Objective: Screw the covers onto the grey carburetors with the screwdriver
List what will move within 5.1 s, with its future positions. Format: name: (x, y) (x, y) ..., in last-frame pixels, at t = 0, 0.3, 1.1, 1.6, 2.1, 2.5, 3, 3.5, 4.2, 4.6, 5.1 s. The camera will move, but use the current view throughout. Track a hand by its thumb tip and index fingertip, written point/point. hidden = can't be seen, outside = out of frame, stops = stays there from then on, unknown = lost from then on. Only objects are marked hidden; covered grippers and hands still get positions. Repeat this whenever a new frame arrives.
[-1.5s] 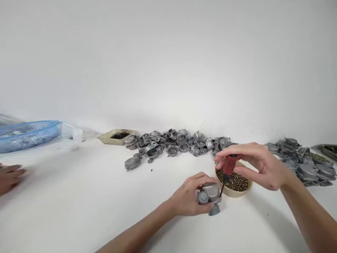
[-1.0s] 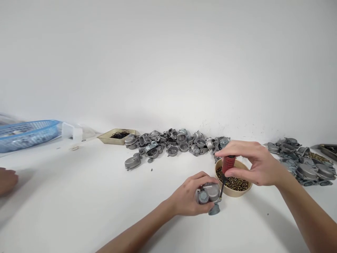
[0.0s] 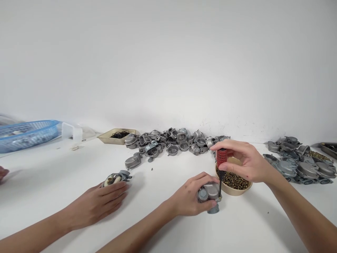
right hand: (219, 164)/(211, 152) (224, 170)/(213, 156) (221, 172)/(213, 157) (222, 173)/(209, 156) (226, 170)/(210, 155) (223, 172)/(211, 156) (220, 177)/(210, 157) (226, 169)/(209, 151) stops

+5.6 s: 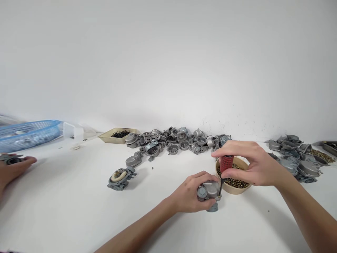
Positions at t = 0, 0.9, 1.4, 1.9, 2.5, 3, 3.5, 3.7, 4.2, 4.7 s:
red-handled screwdriver: (225, 169) (223, 169) (234, 154) (228, 157) (227, 157) (225, 162) (226, 168) (226, 169) stops
left hand: (214, 201)/(219, 183) (210, 196)/(219, 191) (211, 210)/(216, 200) (211, 206)/(217, 199) (210, 206)/(217, 200) (213, 213)/(212, 201) (209, 205)/(216, 192) (211, 207)/(219, 196) (216, 204)/(220, 188) (219, 207)/(220, 188)
right hand: (222, 173)/(213, 160) (222, 171)/(212, 156) (233, 155)/(227, 142) (227, 157)/(220, 145) (226, 158)/(217, 146) (225, 161)/(215, 148) (229, 166)/(214, 152) (225, 170)/(215, 157) (223, 170)/(207, 158) (222, 171)/(209, 160)

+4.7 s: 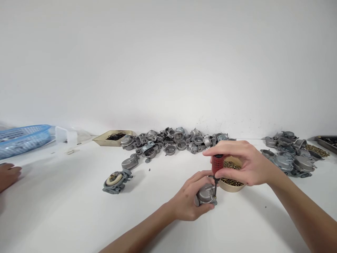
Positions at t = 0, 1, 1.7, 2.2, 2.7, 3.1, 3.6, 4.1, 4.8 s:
left hand: (216, 206)/(217, 187) (214, 202)/(214, 190) (218, 214)/(216, 191) (220, 204)/(215, 192) (213, 202)/(215, 192) (215, 203)/(216, 191) (216, 203)/(214, 193) (216, 203)/(214, 193) (218, 202)/(214, 191)
right hand: (216, 171)/(202, 159) (215, 167)/(204, 160) (211, 173)/(202, 163) (219, 170)/(203, 162) (217, 176)/(205, 165) (212, 184)/(201, 164) (216, 173)/(203, 162) (222, 174)/(204, 170) (216, 174)/(211, 171)

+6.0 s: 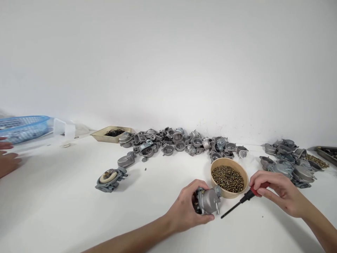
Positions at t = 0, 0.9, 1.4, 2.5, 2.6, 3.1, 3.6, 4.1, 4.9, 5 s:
red-handled screwdriver: (250, 194) (242, 182) (244, 181) (244, 182) (244, 182) (241, 182) (241, 183) stops
grey carburetor with cover: (207, 200) (203, 198) (204, 200) (203, 200) (203, 200) (205, 198) (205, 200) (203, 197) (200, 192) (200, 192)
left hand: (211, 219)/(208, 192) (209, 209)/(208, 185) (211, 211)/(209, 185) (212, 212)/(208, 187) (212, 216)/(209, 188) (208, 208)/(210, 187) (208, 210)/(206, 188) (205, 207)/(205, 187) (199, 195)/(203, 182) (198, 195)/(202, 182)
right hand: (257, 185)/(254, 193) (251, 174)/(248, 176) (252, 174)/(248, 176) (250, 182)/(251, 183) (250, 183)/(252, 184) (242, 181)/(242, 182) (243, 184)/(244, 183) (244, 182)/(242, 181) (249, 179)/(247, 184) (249, 178)/(245, 183)

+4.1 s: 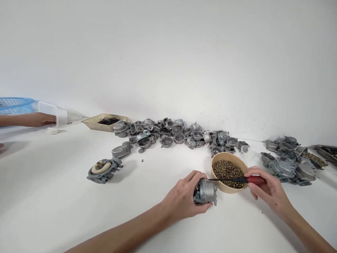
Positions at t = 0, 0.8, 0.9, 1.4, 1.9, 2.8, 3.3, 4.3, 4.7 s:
grey carburetor with cover: (204, 192) (202, 188) (202, 187) (202, 188) (201, 187) stops
left hand: (206, 202)/(207, 182) (200, 191)/(205, 177) (200, 191)/(205, 177) (199, 192)/(206, 178) (198, 191)/(205, 178) (199, 192)/(205, 178) (198, 192)/(206, 177) (197, 191)/(206, 177) (197, 189)/(205, 176)
right hand: (250, 179)/(247, 178) (256, 177)/(252, 181) (256, 176)/(250, 180) (257, 178)/(249, 177) (253, 179)/(249, 177) (253, 178)/(247, 176) (250, 185)/(245, 181) stops

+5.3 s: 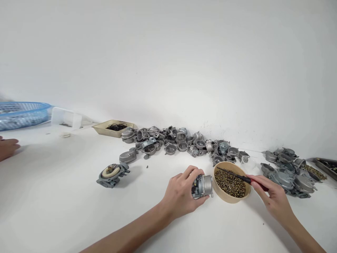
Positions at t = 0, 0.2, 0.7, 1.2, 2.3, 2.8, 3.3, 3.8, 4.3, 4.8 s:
red-handled screwdriver: (247, 180) (243, 177) (244, 177) (233, 174) (241, 178) stops
grey carburetor with cover: (202, 186) (202, 187) (202, 193) (198, 197) (246, 207) outside (329, 199) (323, 196) stops
left hand: (204, 193)/(203, 177) (205, 195)/(204, 178) (213, 191)/(205, 178) (211, 201)/(206, 179) (219, 221)/(218, 191) (209, 206)/(219, 197) (205, 217)/(212, 216) stops
right hand: (252, 183)/(245, 179) (245, 180)/(241, 175) (246, 178)/(244, 171) (227, 182)/(224, 172) (247, 193)/(256, 164) (334, 169)/outside (315, 183)/(323, 183) (314, 184)/(318, 184) (318, 179)/(320, 180) unknown

